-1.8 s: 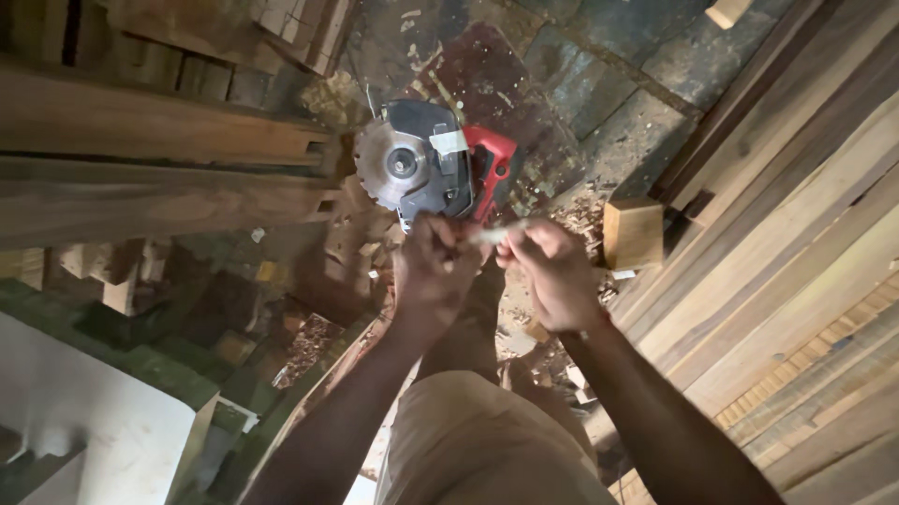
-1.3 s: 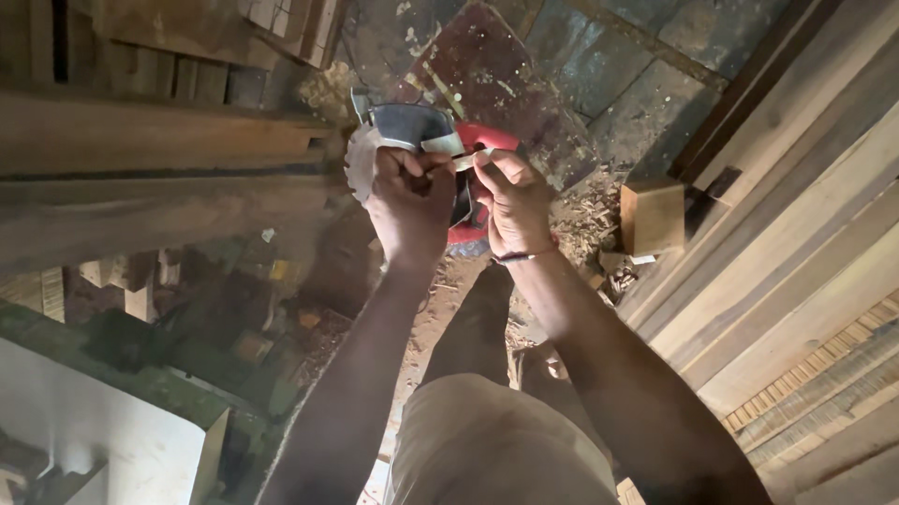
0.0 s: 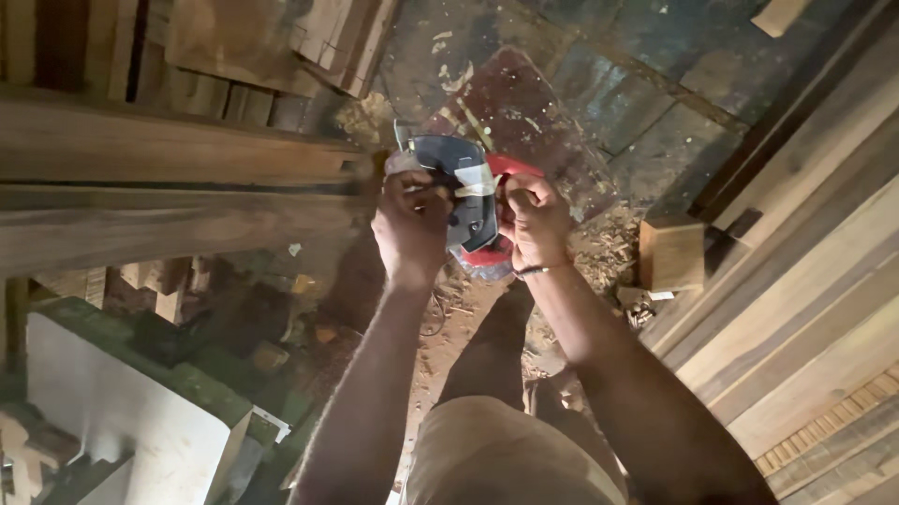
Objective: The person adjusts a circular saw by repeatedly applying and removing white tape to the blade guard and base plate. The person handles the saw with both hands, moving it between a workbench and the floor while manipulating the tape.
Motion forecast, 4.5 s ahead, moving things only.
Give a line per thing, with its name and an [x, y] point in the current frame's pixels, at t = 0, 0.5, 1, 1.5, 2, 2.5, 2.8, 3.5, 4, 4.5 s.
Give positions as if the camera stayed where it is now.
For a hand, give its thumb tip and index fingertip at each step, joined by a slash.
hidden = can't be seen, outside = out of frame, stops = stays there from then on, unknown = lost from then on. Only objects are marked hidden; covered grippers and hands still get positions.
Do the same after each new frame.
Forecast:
left hand: [437, 191]/[426, 179] [470, 186]/[442, 197] [463, 194]/[431, 208] [494, 207]/[465, 164] [739, 452]/[735, 413] outside outside outside outside outside
right hand: [507, 186]/[507, 183] [498, 181]/[498, 191] [488, 166]/[474, 173] [546, 275]/[541, 277] outside outside outside outside outside outside

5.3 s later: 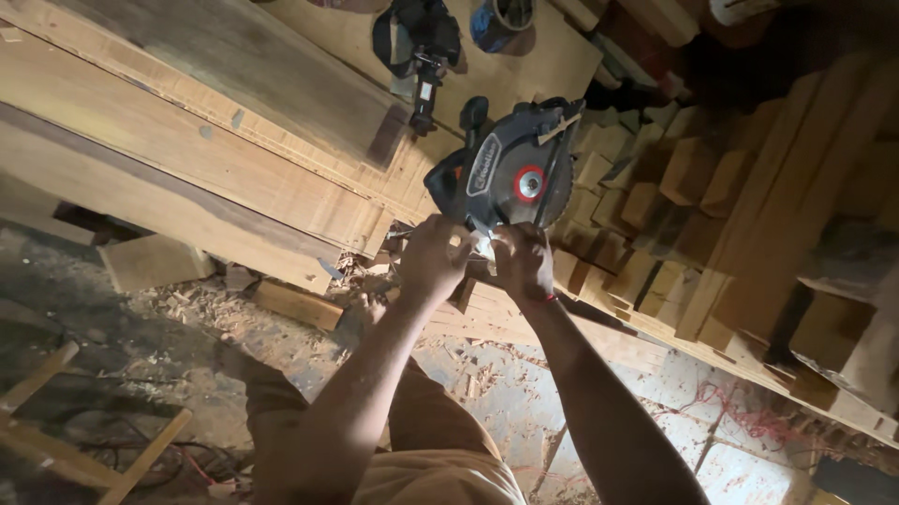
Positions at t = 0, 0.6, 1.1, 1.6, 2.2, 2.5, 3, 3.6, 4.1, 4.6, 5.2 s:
left hand: [472, 240]/[459, 228] [456, 206]/[446, 210] [456, 199]/[454, 208] [477, 210]/[465, 206] [496, 217]/[452, 187] [493, 219]/[438, 181] [495, 219]/[439, 180] [497, 196]/[494, 198] [493, 197]/[490, 192] [492, 202]/[489, 202] [491, 219]/[488, 211]
right hand: [494, 244]/[496, 232] [516, 232]/[518, 224] [530, 245]/[532, 237] [530, 225]/[522, 218] [516, 222]/[514, 214] [516, 225]/[512, 219] [511, 232]/[511, 228] [512, 229]/[515, 226] [507, 233]/[507, 228] [506, 239]/[506, 234] [519, 246]/[528, 228]

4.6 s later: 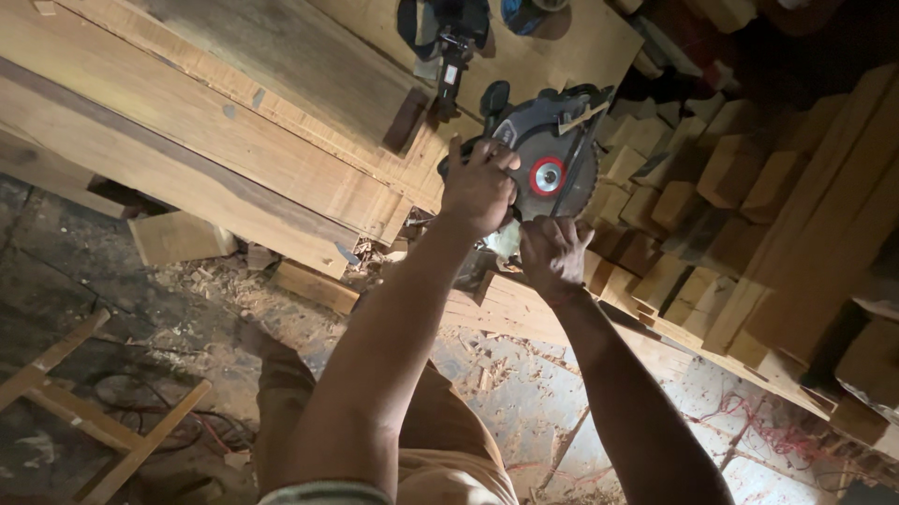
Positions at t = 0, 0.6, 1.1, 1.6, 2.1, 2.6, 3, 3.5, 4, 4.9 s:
strip of white tape: hidden hidden hidden hidden hidden hidden [500, 265] [501, 264] [519, 259] [555, 271]
left hand: [512, 195]/[509, 195] [510, 214]/[507, 205] [516, 187]/[512, 185] [519, 218]/[513, 186] [520, 208]/[516, 187] [522, 220]/[516, 184] [522, 222]/[515, 184] [509, 249]/[514, 192] [492, 246]/[516, 209] [489, 250]/[515, 209]
right hand: [524, 235]/[525, 230] [538, 243]/[548, 224] [519, 246]/[521, 241] [526, 257]/[537, 237] [514, 249]/[521, 240] [507, 262]/[509, 254] [496, 271]/[494, 268] [499, 270]/[498, 267] [524, 265]/[522, 254] [561, 276]/[568, 276]

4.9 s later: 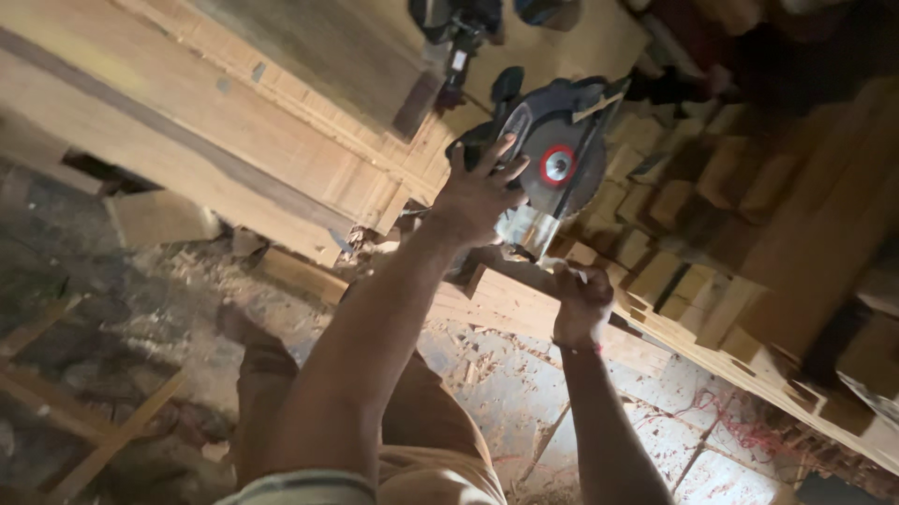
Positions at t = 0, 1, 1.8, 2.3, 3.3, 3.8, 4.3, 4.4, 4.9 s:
strip of white tape: [558, 264] [323, 459] outside outside outside outside outside outside outside
left hand: [493, 241]/[521, 201] [340, 485]/[342, 429] outside outside outside outside outside outside outside
right hand: [564, 269]/[571, 269] [411, 392]/[408, 393] outside outside outside outside outside outside outside

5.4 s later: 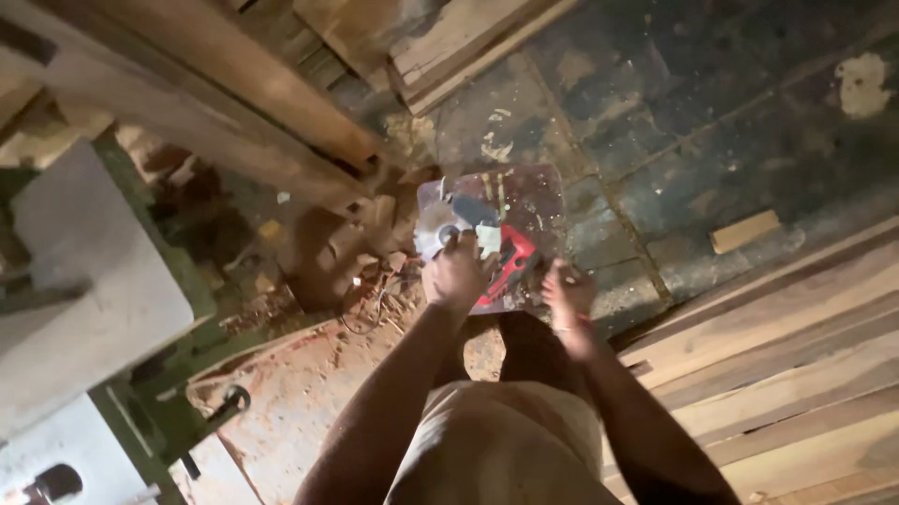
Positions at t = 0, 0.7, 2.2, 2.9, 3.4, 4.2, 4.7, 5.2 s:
red-handled circular saw: [475, 244] [475, 244] [475, 244] [469, 238] [469, 254] [437, 314] [409, 304] [365, 304]
strip of white tape: [489, 243] [489, 243] [489, 243] [480, 227] [448, 211] [415, 273] [358, 293] [309, 301]
left hand: [496, 259]/[471, 248] [409, 348]/[392, 341] [449, 359]/[450, 316] [440, 331]/[433, 299] [363, 430]/[347, 415] [346, 446]/[330, 435] [338, 447]/[322, 441] [335, 453]/[321, 451]
right hand: [553, 269]/[550, 273] [678, 342]/[679, 350] [570, 268]/[581, 267] [517, 232]/[504, 237] [541, 205]/[518, 233] [538, 278]/[506, 292] [444, 265]/[456, 259] [404, 268]/[411, 246]

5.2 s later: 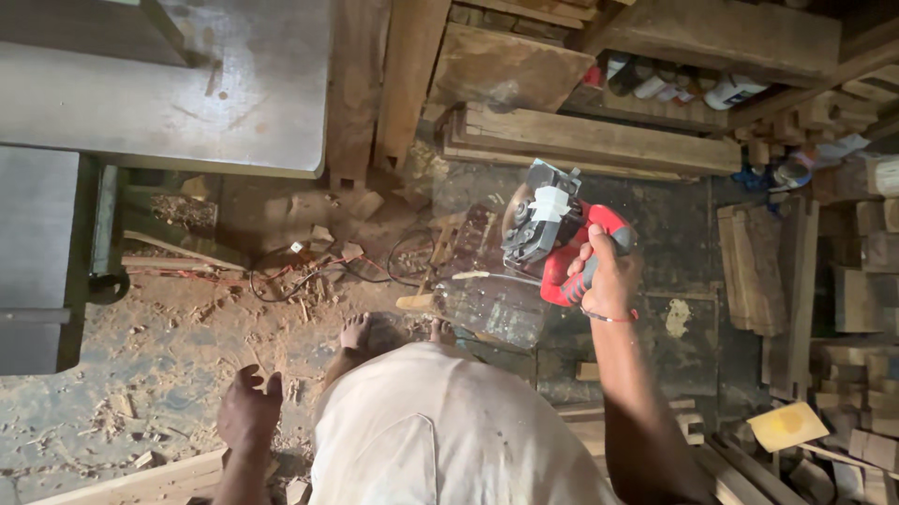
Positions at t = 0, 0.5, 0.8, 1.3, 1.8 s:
red-handled circular saw: [562, 234] [558, 233] [562, 230] [549, 240] [546, 261]
strip of white tape: [549, 208] [548, 206] [577, 203] [566, 231] [569, 263]
left hand: [278, 376]/[254, 369] [274, 381]/[250, 374] [267, 392]/[242, 384] [226, 423]/[184, 417] [287, 393]/[258, 382]
right hand: [594, 228]/[595, 220] [593, 227]/[595, 222] [608, 241]/[598, 244] [562, 271]/[554, 269] [570, 281]/[557, 265]

